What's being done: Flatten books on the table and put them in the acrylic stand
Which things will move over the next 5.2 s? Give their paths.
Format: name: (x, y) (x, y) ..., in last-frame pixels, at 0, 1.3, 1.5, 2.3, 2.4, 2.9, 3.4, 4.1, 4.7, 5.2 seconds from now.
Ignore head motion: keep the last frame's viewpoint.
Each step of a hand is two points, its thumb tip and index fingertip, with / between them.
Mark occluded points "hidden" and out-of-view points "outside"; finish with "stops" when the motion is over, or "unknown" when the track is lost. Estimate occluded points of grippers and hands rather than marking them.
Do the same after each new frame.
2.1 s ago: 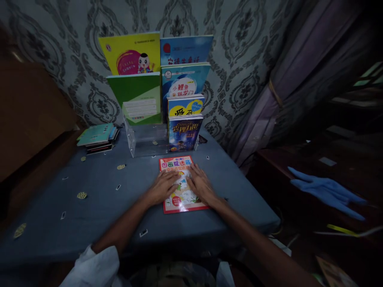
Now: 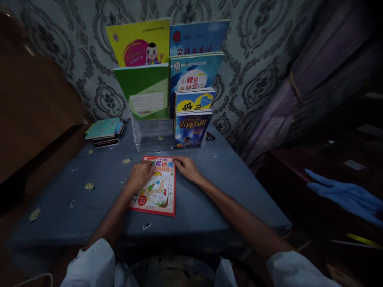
red-bordered picture puzzle book: (156, 185) (148, 181) (148, 181) (147, 183) (148, 183) (150, 182) (150, 184) (152, 183) (152, 171) (153, 163)
left hand: (154, 166)/(153, 167) (171, 176)/(168, 178) (171, 177)/(168, 178) (155, 221)/(152, 192) (156, 220)/(155, 193) (161, 210)/(165, 200) (164, 191)/(168, 181) (137, 162)/(138, 160) (136, 140)/(149, 147) (136, 152)/(152, 154)
right hand: (176, 162)/(170, 158) (182, 159)/(176, 157) (181, 159)/(176, 157) (174, 168)/(170, 166) (175, 168)/(170, 164) (174, 171)/(169, 166) (168, 177)/(166, 170) (169, 179)/(166, 168) (156, 159)/(155, 154) (159, 171)/(171, 150)

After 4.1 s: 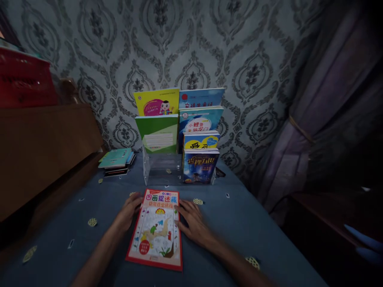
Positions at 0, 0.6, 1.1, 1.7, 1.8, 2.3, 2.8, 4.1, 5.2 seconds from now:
red-bordered picture puzzle book: (157, 225) (159, 211) (160, 201) (151, 200) (151, 200) (151, 200) (152, 197) (157, 122) (159, 132)
left hand: (144, 197)/(144, 195) (145, 175)/(157, 182) (145, 189)/(159, 191) (136, 203)/(135, 192) (136, 205)/(134, 192) (135, 209)/(135, 193) (138, 204)/(138, 189) (142, 131)/(141, 125) (144, 139)/(144, 135)
right hand: (176, 222)/(173, 207) (164, 197)/(162, 190) (166, 212)/(179, 187) (175, 203)/(173, 190) (175, 203)/(173, 191) (175, 204)/(173, 192) (174, 200)/(171, 188) (175, 127)/(173, 125) unknown

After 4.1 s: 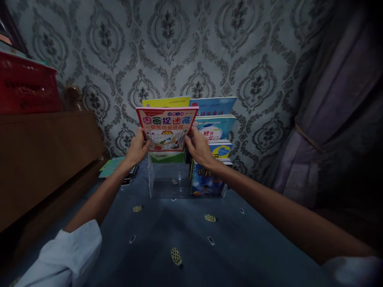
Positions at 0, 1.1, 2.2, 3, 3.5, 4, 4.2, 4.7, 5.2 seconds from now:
red-bordered picture puzzle book: (167, 130) (166, 141) stops
left hand: (149, 140)/(148, 133) (150, 148)/(150, 144) (151, 140)/(151, 140) (150, 143)/(151, 143) (151, 146)/(152, 145) (151, 148)/(153, 146) (151, 143)/(152, 140) (149, 133)/(149, 129) (149, 133)/(149, 129)

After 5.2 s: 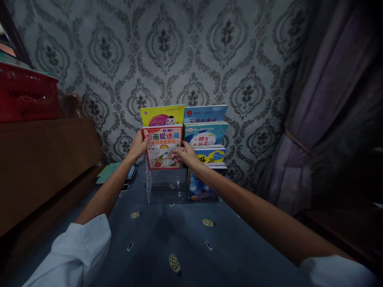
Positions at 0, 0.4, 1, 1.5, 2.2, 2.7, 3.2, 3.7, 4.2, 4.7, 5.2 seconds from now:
teal paperback book: (110, 174) (110, 174) (110, 174) (116, 171) (117, 171) (116, 173) (115, 177) (113, 191) (112, 208) (119, 222) (121, 220)
left hand: (147, 138)/(147, 135) (147, 140)/(148, 134) (133, 167)/(134, 161) (119, 184)/(122, 175) (116, 181)/(119, 181) (119, 183)/(123, 176) (115, 187)/(121, 178) (111, 207)/(120, 194) (106, 228)/(120, 214) (125, 232)/(132, 225) (123, 172)/(124, 171)
right hand: (173, 151)/(175, 141) (174, 153)/(176, 142) (169, 202)/(165, 197) (169, 227)/(165, 228) (170, 227)/(164, 228) stops

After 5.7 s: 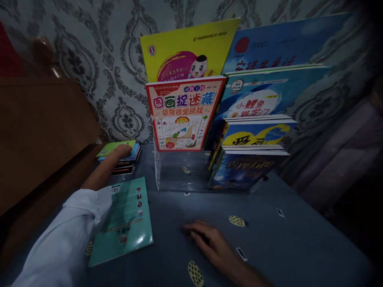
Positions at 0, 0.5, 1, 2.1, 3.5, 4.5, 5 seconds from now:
teal paperback book: (123, 218) (123, 218) (123, 219) (168, 283) (266, 259) outside outside
left hand: (129, 153)/(130, 153) (127, 160)/(128, 158) (125, 183)/(128, 180) (149, 210)/(153, 200) (240, 229)/(250, 216) (245, 241)/(221, 212) (223, 239)/(205, 213)
right hand: (189, 231)/(180, 232) (189, 231)/(179, 231) (188, 233)/(178, 231) (217, 220)/(207, 207) (257, 225)/(241, 208) (268, 242)/(255, 223) (251, 238)/(238, 221)

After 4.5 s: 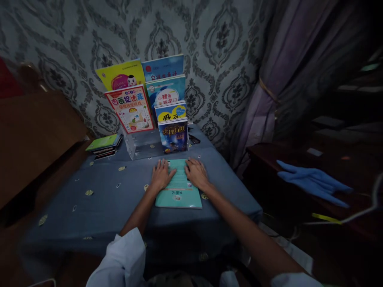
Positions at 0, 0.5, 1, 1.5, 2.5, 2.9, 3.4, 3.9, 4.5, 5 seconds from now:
teal paperback book: (178, 183) (170, 185) (168, 184) (168, 183) (167, 183) stops
left hand: (175, 169)/(168, 161) (166, 171)/(160, 163) (165, 171)/(163, 163) (180, 170)/(183, 162) (180, 170)/(183, 163) (180, 170)/(183, 162) (176, 166)/(180, 163) (163, 168)/(167, 166) (158, 168)/(161, 165) (158, 168)/(161, 167)
right hand: (186, 166)/(184, 161) (179, 167)/(177, 163) (182, 162)/(176, 158) (184, 157)/(180, 153) (181, 158)/(178, 156) (181, 159)/(177, 157) (181, 161)/(177, 159) (181, 162)/(177, 159) (181, 163)/(177, 160) (182, 165)/(178, 162)

